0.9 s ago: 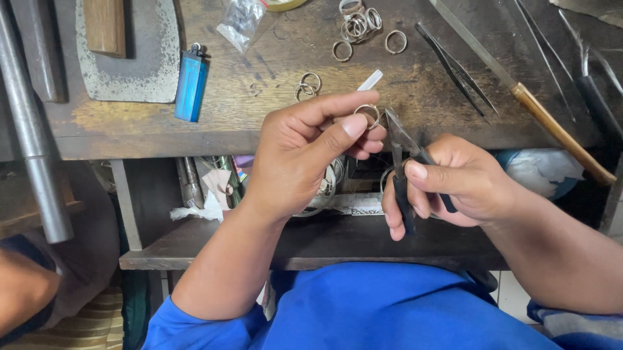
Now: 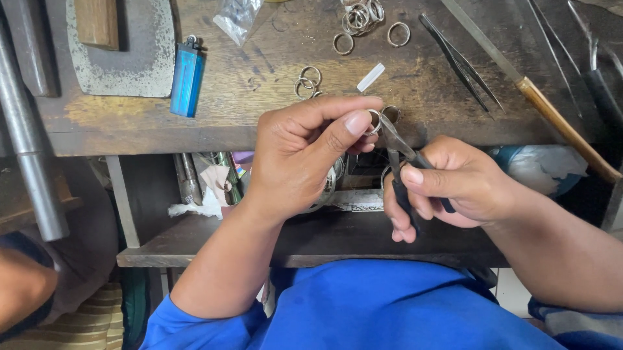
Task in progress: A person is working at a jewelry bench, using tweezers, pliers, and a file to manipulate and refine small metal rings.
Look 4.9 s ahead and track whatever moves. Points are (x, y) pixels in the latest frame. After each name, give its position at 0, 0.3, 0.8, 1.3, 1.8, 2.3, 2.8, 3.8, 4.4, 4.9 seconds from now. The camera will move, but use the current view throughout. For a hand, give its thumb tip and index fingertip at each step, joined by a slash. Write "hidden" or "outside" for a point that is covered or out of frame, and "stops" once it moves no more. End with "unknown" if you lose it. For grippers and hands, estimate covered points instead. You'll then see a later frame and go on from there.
silver ring: (369, 122) (370, 123) (378, 116) (376, 123) (376, 136) (376, 139) (386, 141) (384, 133) (385, 135) (366, 122)
black-handled pliers: (409, 167) (413, 159) (434, 144) (493, 83) (522, 32) (505, 24) (497, 29) (521, 45) stops
wooden-handled metal file: (522, 84) (522, 84) (522, 84) (522, 84) (522, 84) (522, 84) (522, 84) (522, 98) (527, 104) (556, 121)
left hand: (362, 121)/(374, 103) (362, 121)/(374, 103) (367, 125)/(380, 103) (369, 134)/(377, 108) (368, 137)/(376, 120) (368, 140)/(378, 130) (383, 153)/(385, 144) (387, 150)/(385, 141) (378, 141)/(383, 139) (354, 117)/(368, 131)
right hand: (407, 178)/(429, 217) (411, 164)/(441, 204) (430, 150)/(451, 193) (485, 112)/(458, 157) (503, 64)/(532, 61) (503, 59)/(516, 43) (494, 63)/(510, 38) (502, 84)/(505, 72) (515, 87)/(513, 71) (536, 98)/(532, 69)

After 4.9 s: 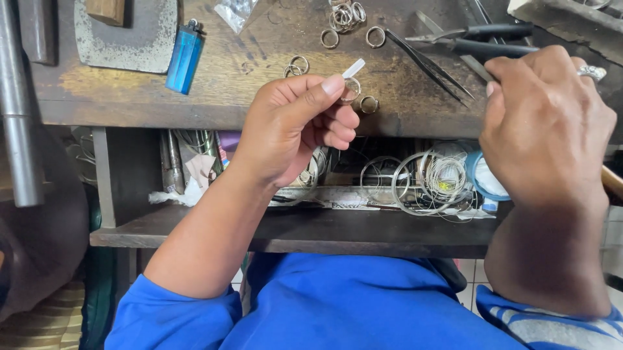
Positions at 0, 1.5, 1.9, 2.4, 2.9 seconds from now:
silver ring: (349, 89) (388, 140) (375, 117) (379, 128) (366, 135)
wooden-handled metal file: (506, 97) (400, 137) (392, 111) (401, 123) (392, 133)
left hand: (338, 82)/(350, 100) (382, 135)/(385, 147) (370, 116)/(374, 134) (379, 121)/(377, 133) (315, 144)/(293, 187)
right hand: (494, 90)/(491, 66) (368, 156)/(379, 116) (365, 128)/(373, 107) (382, 128)/(380, 107) (364, 145)/(369, 120)

